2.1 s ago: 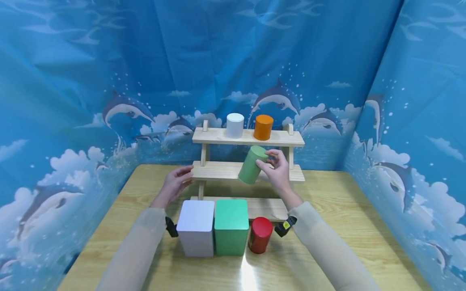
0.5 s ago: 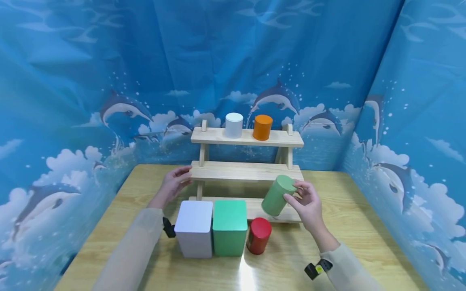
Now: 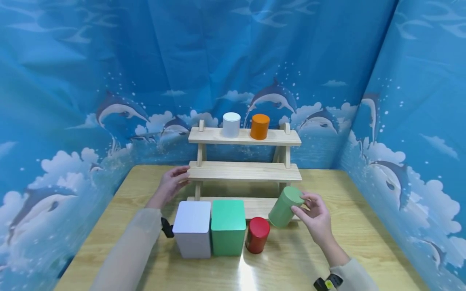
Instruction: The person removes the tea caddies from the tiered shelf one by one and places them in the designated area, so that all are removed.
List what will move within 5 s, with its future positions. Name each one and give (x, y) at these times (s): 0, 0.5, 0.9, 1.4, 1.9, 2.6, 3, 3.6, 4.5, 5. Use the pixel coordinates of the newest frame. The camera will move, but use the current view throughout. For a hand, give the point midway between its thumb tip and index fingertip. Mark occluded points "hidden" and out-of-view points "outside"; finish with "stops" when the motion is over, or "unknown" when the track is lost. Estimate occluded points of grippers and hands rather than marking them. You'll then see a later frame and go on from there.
light green cylindrical tea caddy: (285, 207) (290, 222) (287, 231) (283, 236) stops
right hand: (298, 204) (300, 219) (294, 229) (289, 235) (289, 236) (300, 220) (300, 208) (298, 195) (280, 177) (281, 165)

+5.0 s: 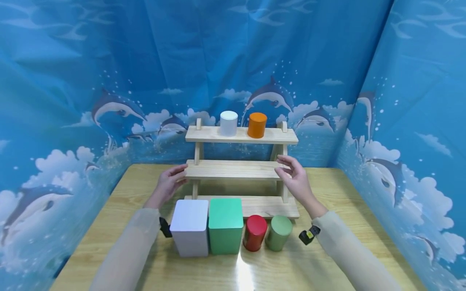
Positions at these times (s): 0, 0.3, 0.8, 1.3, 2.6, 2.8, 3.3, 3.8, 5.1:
orange cylindrical tea caddy: (257, 125) (257, 125) (257, 125) (257, 125) (257, 126) (259, 127) (261, 128) (264, 129) (266, 148)
right hand: (278, 163) (277, 154) (269, 141) (265, 130) (260, 121) (260, 122) (262, 124) (265, 125) (273, 144)

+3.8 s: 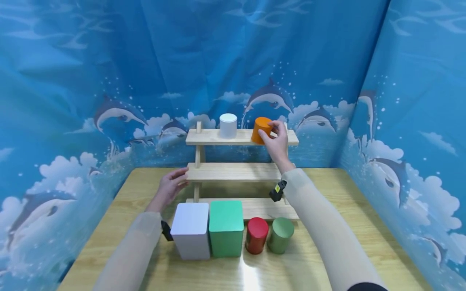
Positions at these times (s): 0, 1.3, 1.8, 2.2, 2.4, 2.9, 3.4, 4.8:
orange cylindrical tea caddy: (262, 131) (264, 149) (271, 160) (277, 170) (280, 176) (287, 189) (299, 201) (301, 238)
right hand: (264, 127) (271, 146) (279, 158) (286, 169) (289, 175) (297, 188) (309, 202) (308, 243)

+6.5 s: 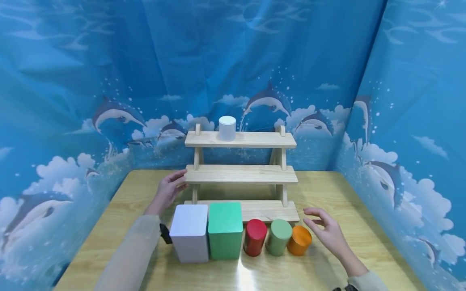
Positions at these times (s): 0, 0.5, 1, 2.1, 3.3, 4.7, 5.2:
right hand: (304, 216) (294, 205) (284, 194) (260, 171) (241, 142) (229, 124) (229, 126)

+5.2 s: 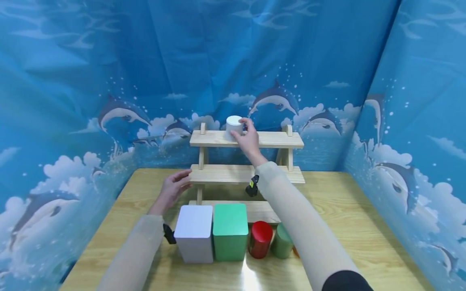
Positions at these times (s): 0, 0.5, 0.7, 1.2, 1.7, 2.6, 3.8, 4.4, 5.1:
white cylindrical tea caddy: (234, 128) (237, 129) (238, 129) (239, 134) (241, 139) (250, 150) (285, 173) (304, 189) (325, 211)
right hand: (235, 125) (239, 125) (241, 125) (243, 129) (246, 134) (258, 144) (296, 171) (314, 189) (336, 211)

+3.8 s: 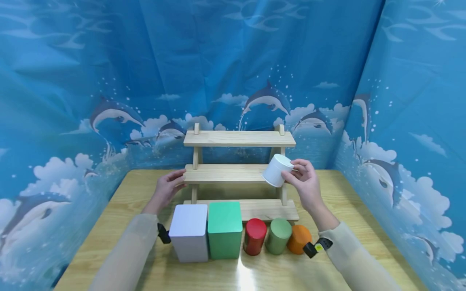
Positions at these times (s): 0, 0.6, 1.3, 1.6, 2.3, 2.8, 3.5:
white cylindrical tea caddy: (277, 171) (296, 186) (317, 207) (322, 215) (325, 231) (321, 235) (320, 237)
right hand: (288, 168) (306, 186) (327, 207) (333, 216) (333, 232) (328, 236) (331, 228)

